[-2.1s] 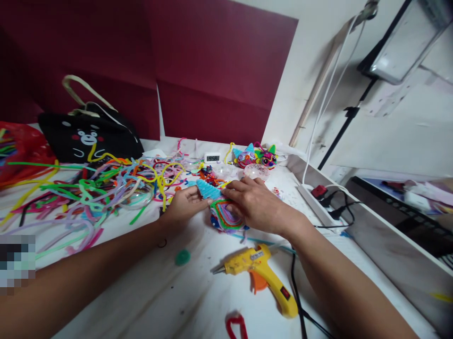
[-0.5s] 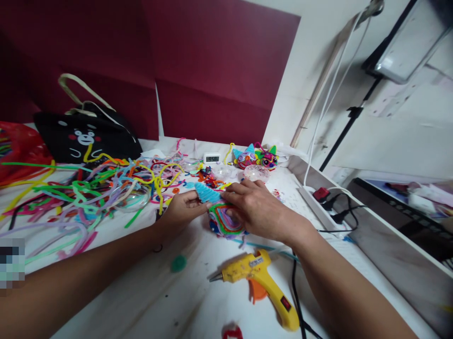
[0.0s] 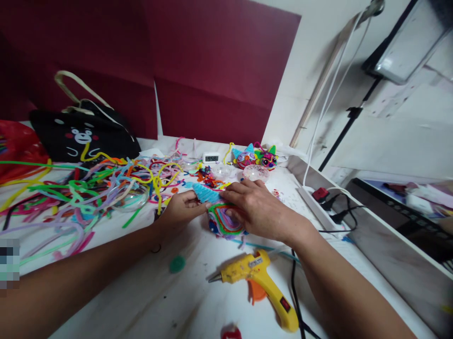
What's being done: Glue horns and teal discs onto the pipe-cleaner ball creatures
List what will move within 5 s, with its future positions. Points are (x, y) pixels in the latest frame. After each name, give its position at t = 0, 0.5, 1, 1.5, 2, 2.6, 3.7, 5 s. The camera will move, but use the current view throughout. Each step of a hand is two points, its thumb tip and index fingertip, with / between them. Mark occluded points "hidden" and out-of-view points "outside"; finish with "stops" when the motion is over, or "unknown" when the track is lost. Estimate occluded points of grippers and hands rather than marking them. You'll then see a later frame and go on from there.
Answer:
left hand: (212, 207)/(212, 197) (213, 208)/(213, 196) (213, 206)/(214, 197) (214, 206)/(214, 198) (213, 204)/(210, 196) (212, 204)/(212, 195) (212, 203)/(209, 196) (204, 198)/(203, 198)
right hand: (230, 211)/(220, 200) (230, 211)/(221, 199) (253, 202)/(243, 183) (244, 212)/(233, 192) (242, 209)/(231, 184) stops

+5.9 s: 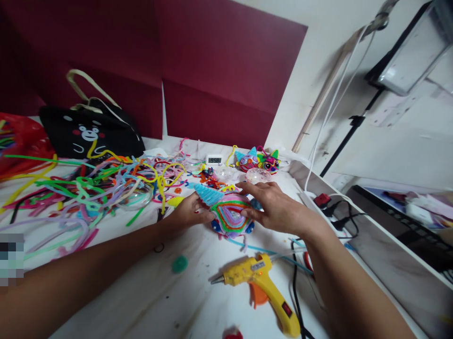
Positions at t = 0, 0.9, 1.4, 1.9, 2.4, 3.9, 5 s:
left hand: (215, 216)/(216, 196) (217, 222)/(220, 200) (221, 219)/(227, 194) (222, 219)/(227, 196) (224, 219)/(230, 197) (224, 216)/(226, 201) (222, 216)/(226, 195)
right hand: (243, 210)/(235, 188) (243, 210)/(235, 188) (243, 210)/(235, 187) (254, 190)/(246, 176) (299, 163)/(293, 155) (286, 177)/(279, 170) (235, 214)/(231, 192)

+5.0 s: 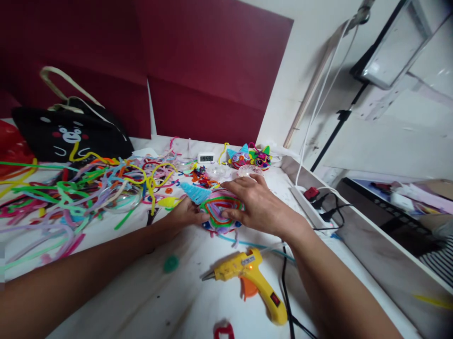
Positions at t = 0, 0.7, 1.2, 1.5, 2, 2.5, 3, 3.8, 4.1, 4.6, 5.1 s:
left hand: (211, 215)/(216, 193) (208, 215)/(212, 193) (206, 215)/(210, 192) (207, 215)/(209, 191) (206, 212)/(210, 193) (205, 211)/(211, 193) (203, 207)/(207, 190) (189, 202)/(182, 184) stops
right hand: (224, 212)/(220, 191) (225, 208)/(220, 188) (227, 205)/(219, 187) (227, 205)/(219, 187) (226, 206)/(219, 187) (225, 206)/(219, 187) (231, 196)/(228, 174) (239, 185)/(233, 177) (247, 203)/(242, 206) (267, 274)/(262, 277) (260, 295)/(259, 276)

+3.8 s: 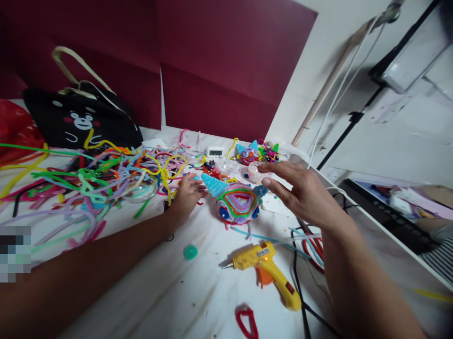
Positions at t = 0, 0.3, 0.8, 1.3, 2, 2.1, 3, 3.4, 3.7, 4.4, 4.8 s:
yellow hot glue gun: (263, 263) (263, 263) (263, 263) (263, 263) (266, 258) (269, 257) (291, 234) (325, 211) (306, 207) (302, 222) (298, 226)
teal pipe-cleaner disc: (190, 251) (190, 251) (190, 251) (190, 251) (190, 251) (190, 251) (202, 248) (234, 203) (232, 199) (231, 205) (228, 201)
left hand: (204, 194)/(196, 177) (205, 193)/(198, 177) (203, 194)/(198, 178) (203, 195)/(199, 179) (201, 195)/(205, 189) (200, 195)/(205, 192) (201, 253)/(204, 255) (241, 202)/(236, 209) (238, 200)/(235, 212) (241, 206)/(234, 209) (233, 201)/(233, 215)
right hand: (264, 181)/(257, 172) (271, 198)/(264, 200) (285, 264)/(278, 267) (276, 283)/(273, 266) (279, 282)/(279, 280) (284, 282)/(284, 275) (306, 268)/(296, 246) (305, 224)/(306, 221) (284, 220)/(284, 223) (279, 236)/(282, 225) (278, 241)/(280, 226)

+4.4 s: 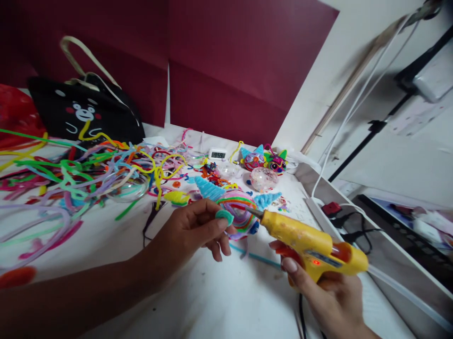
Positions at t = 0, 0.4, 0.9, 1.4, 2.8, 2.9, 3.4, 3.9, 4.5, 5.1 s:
yellow hot glue gun: (314, 250) (307, 255) (307, 259) (307, 258) (308, 261) (308, 263) stops
left hand: (235, 221)/(227, 224) (226, 213)/(225, 232) (228, 213)/(229, 231) (229, 214)/(224, 222) (227, 218)/(226, 215) stops
right hand: (282, 263)/(286, 249) (280, 269)/(283, 251) (282, 275)/(288, 257) (280, 274)/(286, 256) (283, 275)/(291, 260) (283, 276)/(290, 261) (284, 276)/(283, 264) (285, 277)/(287, 261) (285, 277)/(291, 261) (288, 280)/(290, 266)

